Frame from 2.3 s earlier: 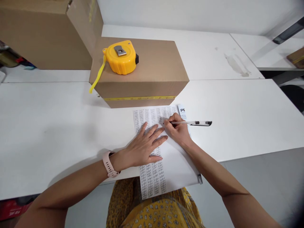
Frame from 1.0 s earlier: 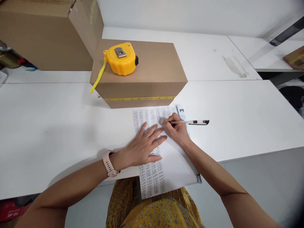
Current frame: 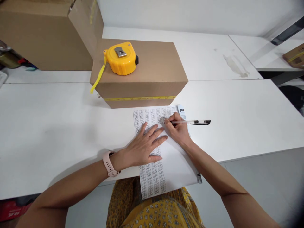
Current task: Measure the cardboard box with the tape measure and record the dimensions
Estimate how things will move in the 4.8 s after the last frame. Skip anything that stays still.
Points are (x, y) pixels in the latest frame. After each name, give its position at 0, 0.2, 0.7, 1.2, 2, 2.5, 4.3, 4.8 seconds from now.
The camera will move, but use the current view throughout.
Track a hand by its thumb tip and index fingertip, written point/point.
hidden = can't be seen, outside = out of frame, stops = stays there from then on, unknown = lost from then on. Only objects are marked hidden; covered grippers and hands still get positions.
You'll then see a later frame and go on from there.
yellow tape measure: (121, 59) (121, 59) (121, 59) (121, 59) (121, 59) (121, 59) (69, 53) (68, 55)
black and white pen: (187, 122) (187, 122) (187, 122) (190, 122) (180, 124) stops
left hand: (162, 159)/(166, 138) (162, 159)/(166, 137) (162, 158)/(166, 137) (161, 157)/(166, 137) (154, 141)/(156, 137) (128, 85)/(116, 56) (62, 28)/(74, 48) (60, 29)/(73, 47)
right hand: (165, 121)/(171, 124) (165, 121)/(171, 125) (166, 120)/(172, 124) (190, 113)/(181, 106) (188, 103)/(185, 98) (188, 103)/(184, 98) (174, 58)/(176, 60) (174, 59)/(176, 70)

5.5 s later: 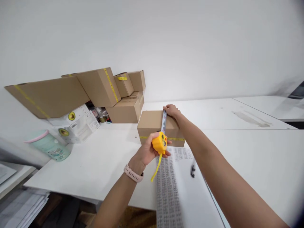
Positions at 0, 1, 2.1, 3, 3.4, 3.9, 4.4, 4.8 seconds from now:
yellow tape measure: (160, 143) (135, 144) (168, 154) (172, 156) (165, 155) (171, 185) (171, 195) (157, 132)
oblong cardboard box with yellow tape: (157, 127) (157, 127) (163, 117) (161, 117) (162, 127) stops
left hand: (161, 134)/(167, 139) (140, 142)/(137, 137) (173, 153)/(171, 145) (178, 159)/(173, 152) (174, 162)/(165, 148) (179, 200)/(174, 174) (174, 219)/(169, 173) (162, 141)/(159, 124)
right hand: (164, 108)/(164, 111) (192, 109)/(188, 113) (174, 101)/(170, 101) (173, 102)/(166, 103) (168, 115)/(170, 114) (190, 123)/(187, 114) (185, 179)/(186, 181) (192, 155)/(197, 156)

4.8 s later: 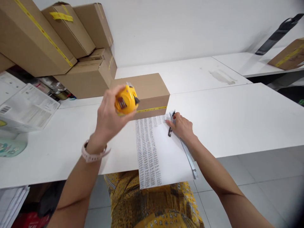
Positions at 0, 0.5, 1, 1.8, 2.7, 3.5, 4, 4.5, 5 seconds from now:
yellow tape measure: (126, 100) (125, 87) stops
black and white pen: (171, 124) (189, 117) (192, 122) (181, 117) stops
left hand: (135, 111)/(127, 89) (139, 106)/(139, 95) (161, 158)/(162, 135) (162, 155)/(163, 136) stops
right hand: (169, 119)/(174, 119) (188, 112)/(184, 108) (189, 112)/(176, 119) (163, 118)/(169, 122) stops

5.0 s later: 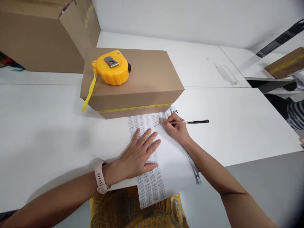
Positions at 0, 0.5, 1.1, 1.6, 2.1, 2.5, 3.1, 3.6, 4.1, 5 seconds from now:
black and white pen: (186, 122) (186, 121) (186, 122) (187, 120) (186, 115) stops

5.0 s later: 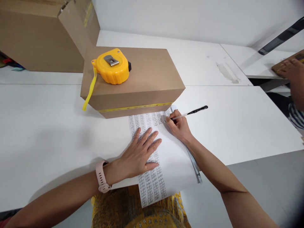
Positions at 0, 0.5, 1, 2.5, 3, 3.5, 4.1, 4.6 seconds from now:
yellow tape measure: (113, 67) (113, 67) (113, 67) outside (45, 58) (50, 84) (145, 112) (152, 120)
black and white pen: (186, 115) (197, 119) (173, 124) stops
left hand: (158, 164)/(160, 141) (158, 164)/(160, 141) (129, 102)/(118, 73) outside/(5, 48) (37, 35)/(58, 48) (44, 91)/(70, 84) (156, 104)/(156, 107) (177, 116)/(171, 116)
right hand: (166, 118)/(171, 121) (183, 109)/(179, 108) (187, 112)/(180, 101) (176, 65)/(184, 62) (165, 65)/(169, 71) (175, 40)/(177, 55) (139, 42)/(145, 49) (140, 45)/(144, 51)

